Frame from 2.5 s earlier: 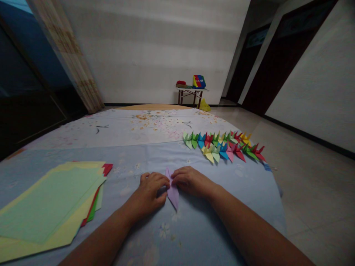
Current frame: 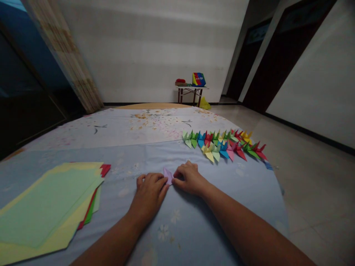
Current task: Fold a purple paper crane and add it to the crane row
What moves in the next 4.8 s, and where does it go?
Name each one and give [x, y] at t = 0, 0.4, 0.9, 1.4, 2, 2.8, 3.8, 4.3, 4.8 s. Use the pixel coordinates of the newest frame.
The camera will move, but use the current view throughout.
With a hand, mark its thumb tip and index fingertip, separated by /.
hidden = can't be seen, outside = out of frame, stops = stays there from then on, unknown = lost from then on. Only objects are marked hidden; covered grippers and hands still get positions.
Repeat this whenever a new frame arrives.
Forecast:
left hand: [167, 186]/[170, 181] [165, 186]/[169, 180] [170, 194]/[173, 188] [174, 199]/[174, 186] [173, 200]/[175, 187] [173, 202]/[175, 187] [160, 182]/[163, 174] [164, 185]/[165, 184] [164, 184]/[165, 183]
right hand: [172, 181]/[175, 179] [174, 180]/[176, 182] [173, 180]/[175, 179] [173, 180]/[170, 179] [173, 172]/[173, 170] [171, 172]/[167, 165] [173, 177]/[174, 174] [172, 181]/[175, 179] [172, 181]/[175, 178]

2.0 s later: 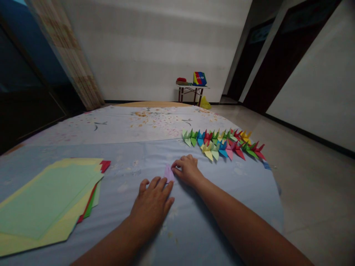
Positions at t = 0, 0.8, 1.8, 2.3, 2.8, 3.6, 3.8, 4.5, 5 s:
purple folded paper crane: [169, 174] [169, 175] [167, 174] [169, 173] [168, 173] [168, 173] [167, 173] [168, 166] [168, 165]
left hand: [172, 197]/[174, 184] [172, 199]/[174, 184] [159, 179]/[162, 171] [163, 182]/[164, 181] [163, 181]/[165, 180] [163, 181]/[164, 180] [163, 181]/[165, 180] [162, 177]/[165, 173] [165, 175]/[167, 168]
right hand: [172, 169]/[173, 168] [170, 169]/[167, 163] [172, 175]/[173, 171] [171, 179]/[174, 176] [171, 179]/[174, 176] [171, 178]/[174, 176] [171, 178]/[174, 176] [174, 168]/[174, 168] [174, 167]/[173, 167]

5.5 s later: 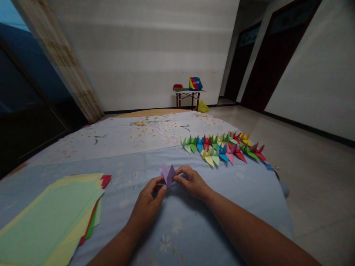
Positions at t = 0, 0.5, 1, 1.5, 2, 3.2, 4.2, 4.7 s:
right hand: [174, 179]/[174, 178] [174, 179]/[173, 179] [172, 180]/[172, 180] [173, 178]/[173, 178] [174, 177]/[173, 178] [171, 181]/[172, 175] [171, 183]/[169, 181] [168, 190]/[169, 180]

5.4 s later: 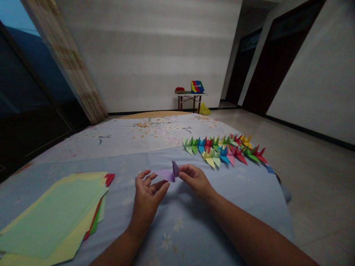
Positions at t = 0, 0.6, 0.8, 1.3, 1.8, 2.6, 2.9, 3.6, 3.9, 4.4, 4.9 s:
purple folded paper crane: [170, 174] [169, 178] [169, 179] [170, 178] [171, 177] [171, 185] stops
left hand: [167, 183]/[149, 172] [168, 183]/[160, 180] [170, 184]/[163, 185] [176, 193]/[172, 175] [170, 186]/[169, 177] [170, 190]/[171, 192] [169, 192]/[171, 191] [175, 205]/[175, 192] stops
right hand: [178, 174]/[177, 172] [172, 185]/[172, 182] [172, 186]/[173, 184] [172, 185]/[174, 184] [173, 186]/[175, 183] [175, 185]/[176, 188] [173, 187]/[177, 184] [174, 188]/[170, 184] [173, 182]/[169, 176] [173, 186]/[168, 180] [172, 190]/[167, 186]

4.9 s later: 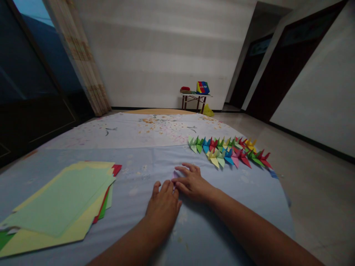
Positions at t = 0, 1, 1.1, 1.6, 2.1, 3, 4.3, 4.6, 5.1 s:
purple folded paper crane: [175, 180] [175, 182] [175, 182] [176, 181] [176, 181] [177, 186] stops
left hand: [180, 199]/[180, 189] [183, 202]/[180, 189] [184, 202]/[181, 189] [182, 201]/[182, 191] [184, 205]/[181, 190] [174, 194]/[178, 185] [171, 197]/[180, 185] [174, 199]/[182, 188] [180, 202]/[181, 189]
right hand: [178, 184]/[172, 181] [179, 184]/[176, 176] [179, 185]/[176, 177] [177, 181]/[176, 178] [178, 180]/[177, 180] [180, 189]/[179, 190] [184, 188]/[180, 188] [184, 188]/[179, 185] [186, 189]/[180, 189]

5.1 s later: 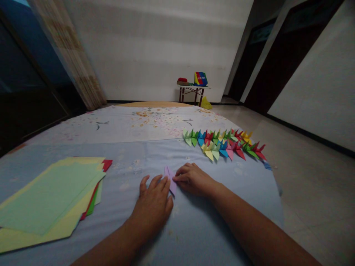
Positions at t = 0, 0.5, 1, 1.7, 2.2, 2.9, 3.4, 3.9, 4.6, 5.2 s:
purple folded paper crane: [171, 182] [171, 182] [171, 178] [171, 178] [171, 179] [171, 180] [170, 179] [171, 179] [170, 178] [169, 170]
left hand: [171, 196]/[173, 184] [168, 194]/[171, 183] [168, 190]/[172, 181] [170, 196]/[174, 193] [177, 204]/[182, 196] [171, 191]/[177, 190] [171, 195]/[175, 191] [170, 196]/[174, 186] [175, 193]/[172, 180] [167, 174]/[168, 171]
right hand: [178, 183]/[172, 184] [179, 185]/[172, 184] [182, 181]/[173, 176] [180, 182]/[169, 177] [181, 183]/[170, 178] [181, 183]/[169, 177] [181, 188]/[168, 179] [183, 187]/[173, 182] [179, 180]/[172, 175] [176, 173]/[177, 156]

